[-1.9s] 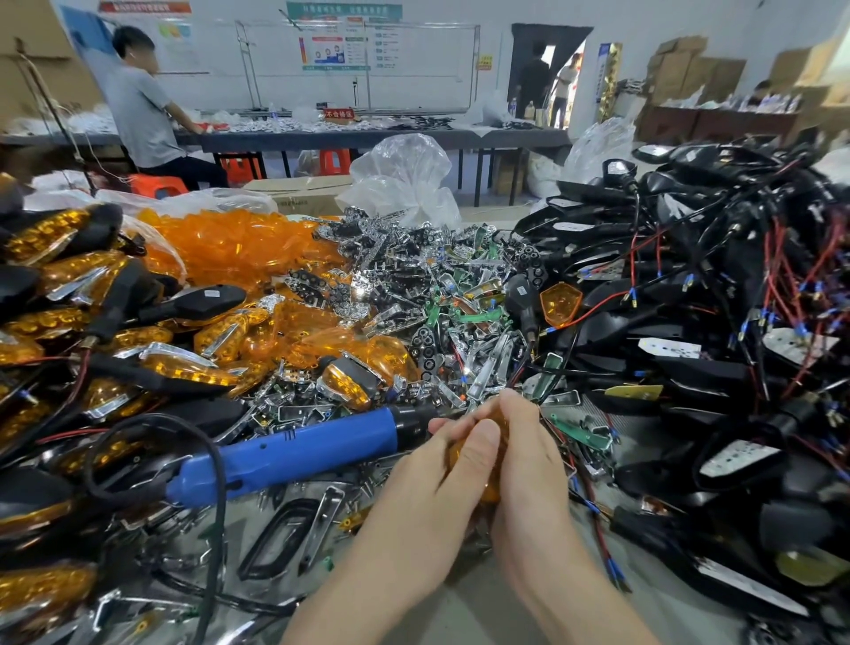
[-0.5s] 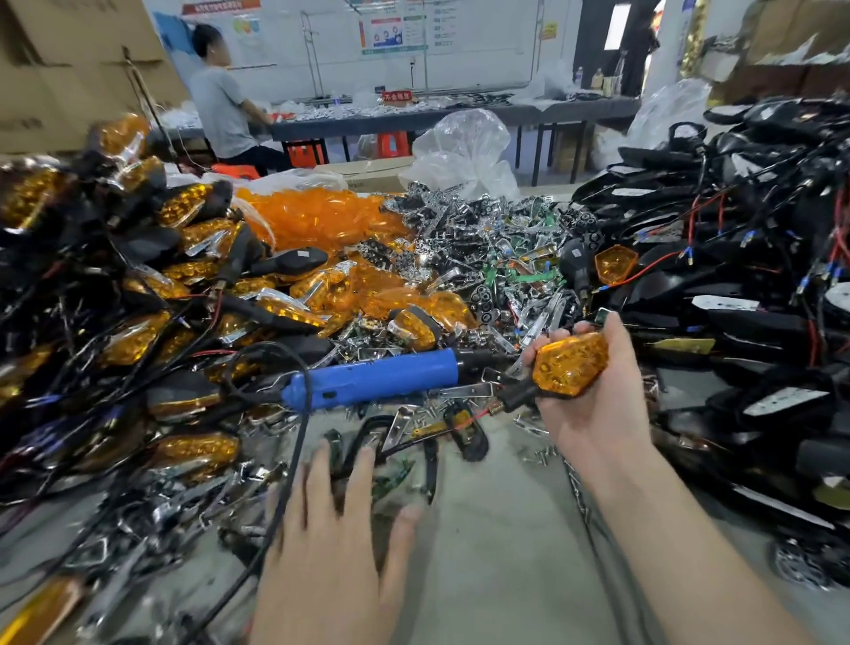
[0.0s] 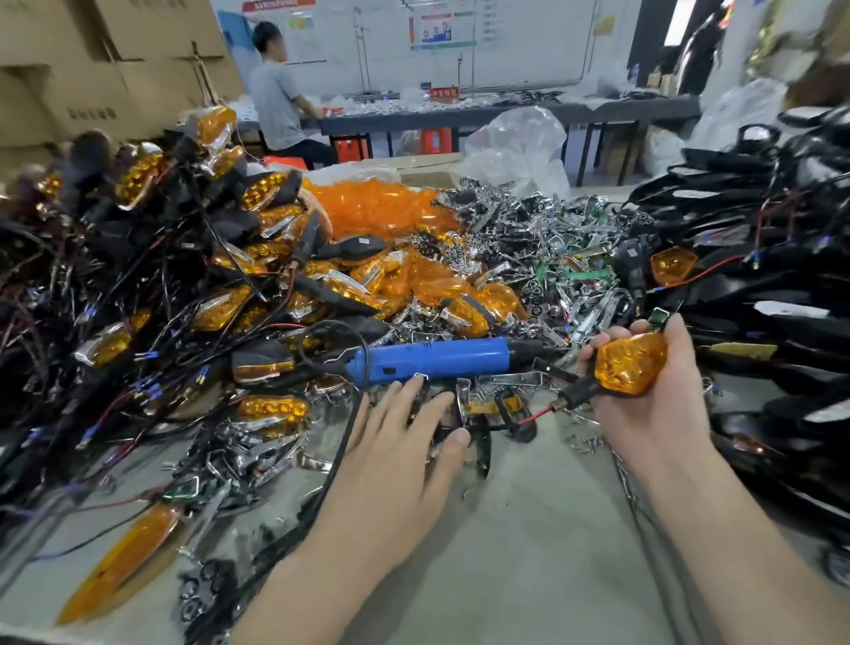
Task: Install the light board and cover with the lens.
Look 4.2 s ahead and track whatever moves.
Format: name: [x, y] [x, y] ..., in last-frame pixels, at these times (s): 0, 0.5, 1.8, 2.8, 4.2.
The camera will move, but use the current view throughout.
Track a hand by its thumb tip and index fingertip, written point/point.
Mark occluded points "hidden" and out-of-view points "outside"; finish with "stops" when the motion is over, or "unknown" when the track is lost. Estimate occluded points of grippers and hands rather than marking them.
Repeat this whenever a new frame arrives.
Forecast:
black turn signal with amber lens: [627, 366] [619, 368] [610, 371] [581, 348] [592, 349]
chrome trim piece: hidden hidden [377, 500] [515, 323] [561, 334]
left hand: [460, 430]/[451, 380] [403, 472]/[393, 404] [401, 497]/[398, 484] [521, 335]/[537, 321] [555, 353]/[570, 324]
right hand: [666, 312]/[634, 326] [655, 310]/[623, 327] [643, 311]/[618, 332] [608, 304]/[576, 295] [611, 304]/[590, 297]

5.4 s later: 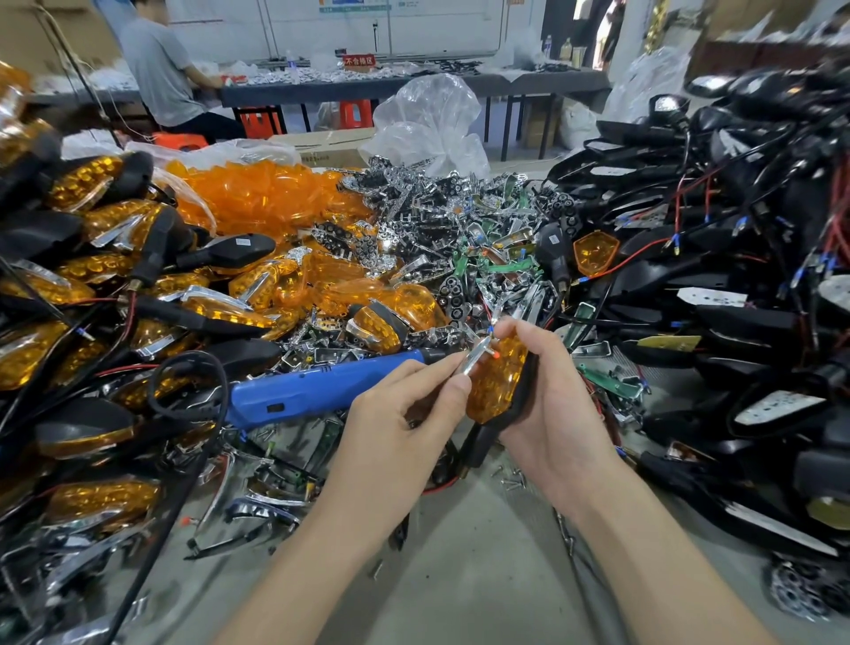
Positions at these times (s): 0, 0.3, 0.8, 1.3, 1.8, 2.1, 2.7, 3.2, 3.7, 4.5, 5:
black turn signal with amber lens: [499, 382] [500, 380] [507, 383] [513, 382] [527, 378] [531, 383] [530, 391] [537, 391] [529, 373] [546, 398] [509, 372]
chrome trim piece: [474, 358] [476, 360] [485, 370] [487, 375] [499, 380] [506, 385] [505, 395] [513, 397] [498, 377] [513, 397] [501, 385]
left hand: [463, 378]/[476, 346] [466, 379]/[481, 349] [475, 389]/[485, 350] [482, 395]/[500, 345] [497, 413]/[501, 378] [491, 410]/[505, 386] [498, 410]/[496, 417] [507, 417]/[504, 425] [514, 410]/[500, 375] [537, 440]/[509, 395] [527, 399]/[476, 386]
right hand: [506, 322]/[491, 337] [514, 318]/[489, 340] [511, 328]/[498, 341] [520, 321]/[509, 341] [541, 318]/[523, 335] [547, 320]/[532, 336] [533, 323]/[528, 341] [541, 326]/[537, 345] [550, 315]/[532, 328] [562, 331]/[567, 364] [563, 296]/[513, 325]

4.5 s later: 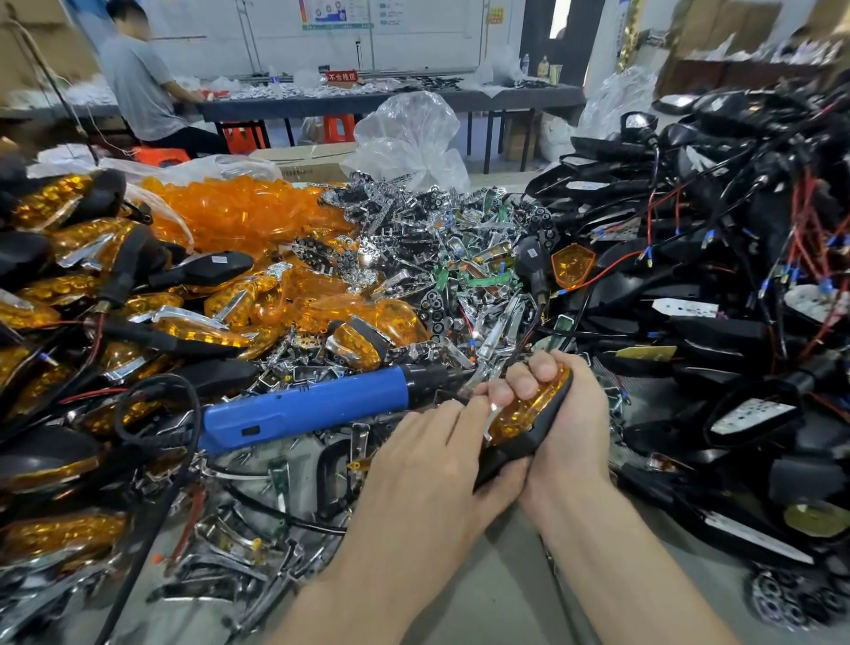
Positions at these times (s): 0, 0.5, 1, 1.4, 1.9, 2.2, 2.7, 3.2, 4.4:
black turn signal with amber lens: [527, 412] [489, 388] [501, 397] [505, 395] [508, 398] [498, 394] [487, 404] [476, 374] [537, 380]
chrome trim piece: [494, 412] [482, 401] [468, 389] [476, 384] [484, 386] [469, 381] hidden hidden hidden
left hand: [519, 456]/[491, 410] [506, 416]/[457, 403] [522, 440]/[482, 394] [513, 438]/[468, 377] [521, 447]/[475, 385] [515, 440]/[468, 367] [507, 450]/[477, 372] [495, 421]/[468, 361] [500, 498]/[490, 502]
right hand: [542, 344]/[547, 378] [540, 311]/[491, 340] [524, 334]/[506, 364] [532, 336]/[514, 365] [550, 320]/[527, 365] [547, 315]/[515, 363] [526, 325]/[491, 379] [550, 311]/[463, 312] [552, 309]/[533, 353]

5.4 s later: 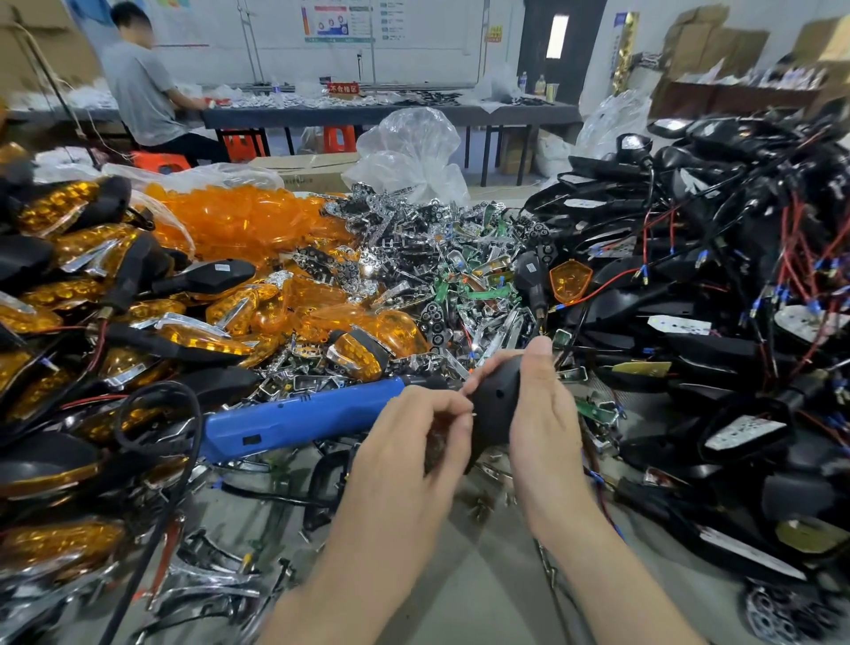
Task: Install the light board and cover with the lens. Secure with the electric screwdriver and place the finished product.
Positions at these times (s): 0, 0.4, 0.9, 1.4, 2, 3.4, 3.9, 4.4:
black turn signal with amber lens: [498, 399] [504, 392] [508, 393] [515, 397] [507, 400] [490, 397] [481, 403] [479, 399]
blue electric screwdriver: [316, 415] [316, 415] [316, 415] [316, 415] [317, 409] [273, 330] [228, 338] [225, 320]
left hand: [470, 418]/[471, 410] [493, 393]/[498, 388] [496, 390]/[511, 365] [349, 416]/[366, 413] [377, 371]/[371, 391] [245, 297]/[281, 272] [247, 299]/[241, 295] [276, 291]/[241, 280]
right hand: [540, 336]/[479, 381] [534, 341]/[472, 377] [542, 344]/[476, 374] [559, 335]/[511, 367] [546, 336]/[498, 371] [514, 331]/[475, 360] [497, 339]/[472, 365] [498, 340]/[470, 368]

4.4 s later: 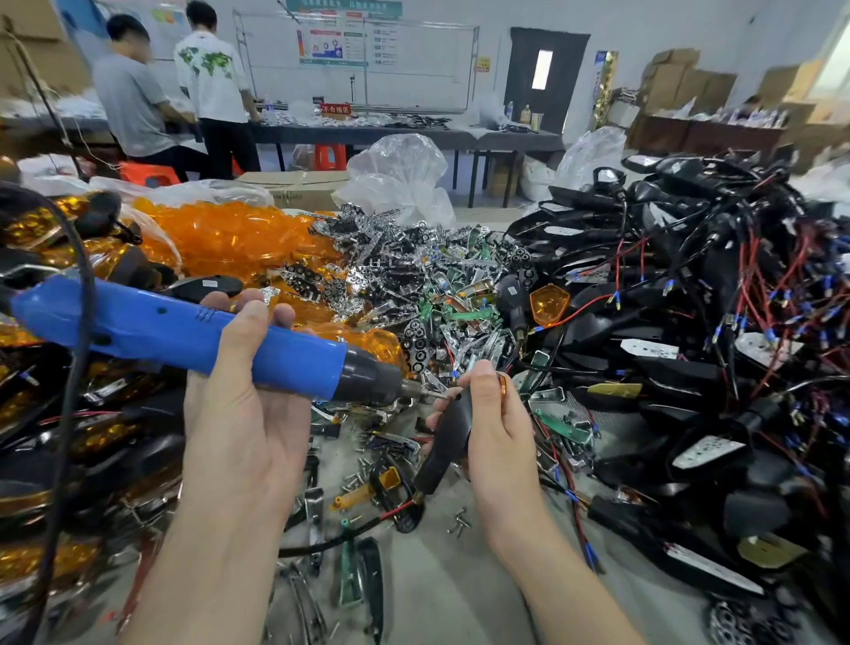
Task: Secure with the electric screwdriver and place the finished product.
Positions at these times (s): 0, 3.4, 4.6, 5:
black turn signal with amber lens: [460, 420] [465, 421] [518, 420] [515, 420]
blue electric screwdriver: [212, 340] hidden [279, 374] [278, 373]
right hand: [478, 363]/[451, 390] [485, 378]/[462, 393] [548, 355]/[503, 387] [538, 356]/[493, 400]

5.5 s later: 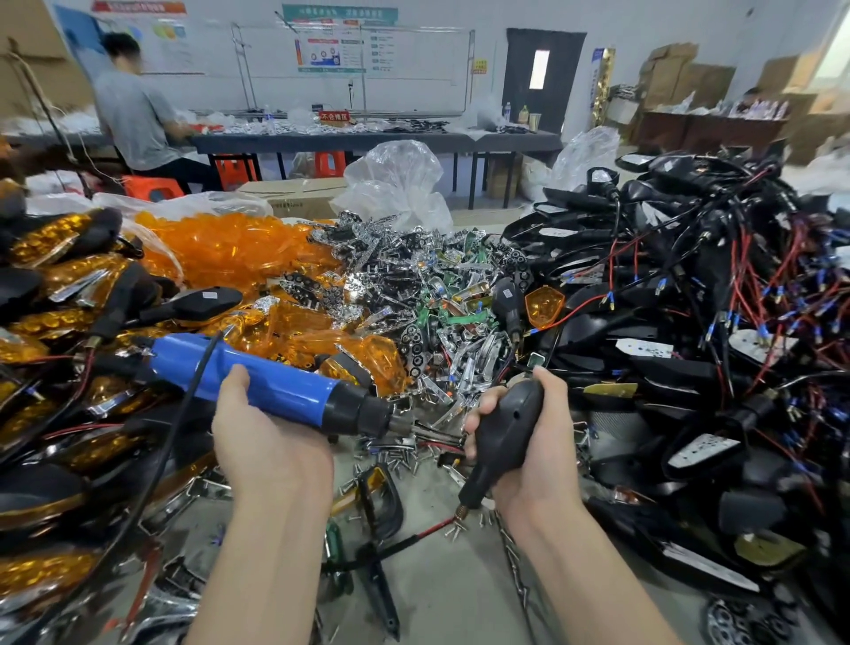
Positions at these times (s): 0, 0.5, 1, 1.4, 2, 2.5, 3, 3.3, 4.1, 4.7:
black turn signal with amber lens: [509, 426] [479, 408] [465, 398] [449, 396] [454, 398] [545, 368] outside outside outside outside
blue electric screwdriver: [277, 394] [279, 406] [272, 425] stops
right hand: [528, 358]/[492, 403] [509, 375]/[477, 371] [483, 367]/[452, 369] [468, 379]/[448, 362] [477, 371]/[450, 362] [608, 322]/[530, 324] outside outside outside [97, 245]/[111, 215]

